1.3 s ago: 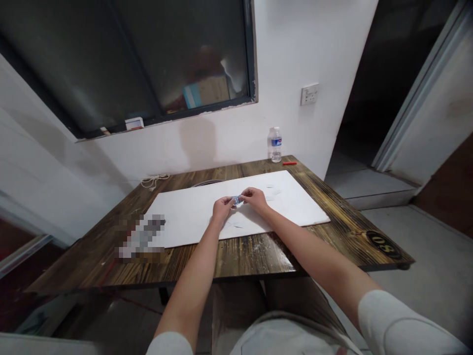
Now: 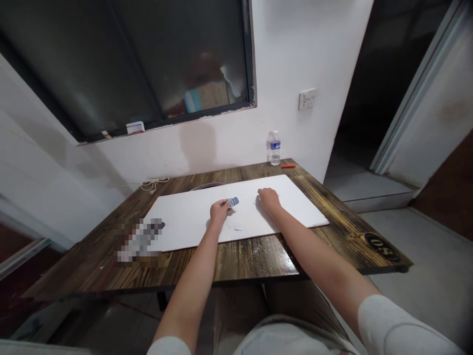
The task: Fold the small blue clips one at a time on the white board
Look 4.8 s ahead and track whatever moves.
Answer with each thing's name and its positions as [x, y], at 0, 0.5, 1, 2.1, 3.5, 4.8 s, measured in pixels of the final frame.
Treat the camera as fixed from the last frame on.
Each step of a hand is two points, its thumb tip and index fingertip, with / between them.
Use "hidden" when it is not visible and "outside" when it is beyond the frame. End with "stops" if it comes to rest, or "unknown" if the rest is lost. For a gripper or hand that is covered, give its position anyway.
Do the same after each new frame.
right hand: [264, 196]/[261, 196] [262, 198]/[260, 198] [262, 198]/[260, 198] [261, 198]/[259, 199] [260, 198]/[258, 199] [243, 197]/[239, 197]

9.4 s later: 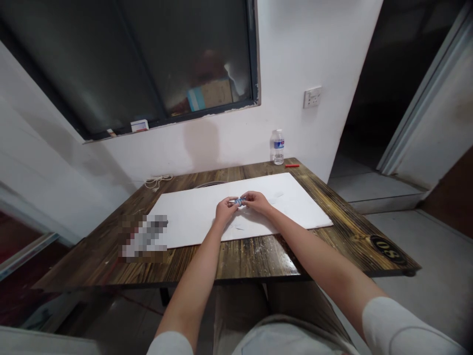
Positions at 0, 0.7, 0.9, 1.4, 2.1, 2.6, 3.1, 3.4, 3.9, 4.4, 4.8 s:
small blue and white clip: [277, 194] [277, 194] [277, 194] hidden hidden hidden [255, 191] [246, 193] hidden hidden hidden
right hand: [241, 202]/[240, 199] [241, 203]/[240, 200] [241, 203]/[240, 200] [252, 190]/[250, 193] [274, 197]/[271, 196] [272, 193]/[267, 193] [249, 194]/[251, 189] [242, 196]/[243, 189] [240, 201]/[237, 202] [239, 201]/[235, 201] [245, 198]/[244, 196]

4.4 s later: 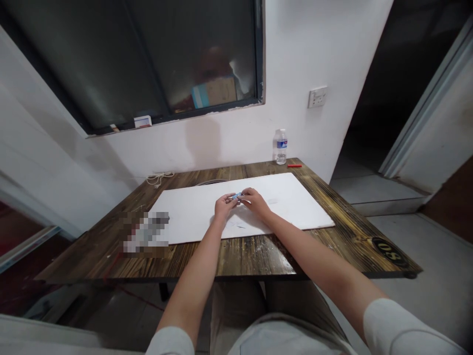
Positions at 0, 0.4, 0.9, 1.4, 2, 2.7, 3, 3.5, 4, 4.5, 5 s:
right hand: [240, 199]/[236, 199] [247, 196]/[245, 194] [271, 206]/[272, 200] [268, 203]/[271, 200] [245, 199]/[240, 200] [243, 200]/[236, 200] [249, 202]/[251, 200] [250, 199]/[251, 202] [244, 199]/[240, 199] [243, 203]/[240, 196] [243, 207]/[247, 195]

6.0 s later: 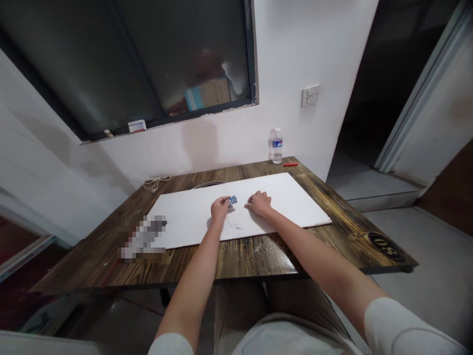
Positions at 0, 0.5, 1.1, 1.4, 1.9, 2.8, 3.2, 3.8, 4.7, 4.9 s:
small blue and white clip: hidden hidden hidden [245, 205] [240, 194] hidden hidden hidden hidden hidden
small blue and white clip: [238, 227] [238, 227] [238, 227] [238, 227] [238, 227] [238, 227] [238, 227] [239, 217] [240, 205] hidden
right hand: [244, 205]/[248, 204] [247, 207]/[246, 207] [245, 207]/[248, 206] [245, 207]/[246, 204] [244, 193]/[239, 194] [242, 202]/[239, 203] [238, 206]/[235, 205] [238, 229]/[234, 219] [242, 206]/[240, 206] [234, 219]/[231, 217]

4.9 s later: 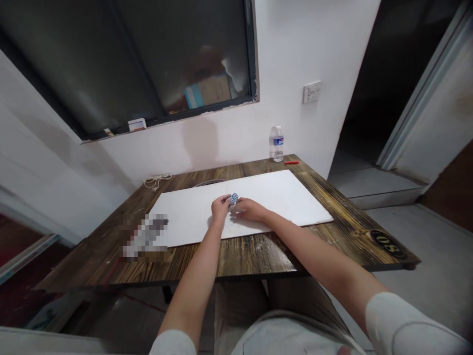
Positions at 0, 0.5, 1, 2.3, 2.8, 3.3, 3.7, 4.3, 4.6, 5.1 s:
right hand: [235, 217]/[232, 215] [231, 222]/[232, 218] [229, 220]/[235, 218] [233, 220]/[229, 211] [232, 222]/[229, 214] [228, 223]/[228, 218] [226, 223]/[225, 221] [231, 208]/[226, 205] [240, 194]/[237, 196] [238, 199]/[233, 199]

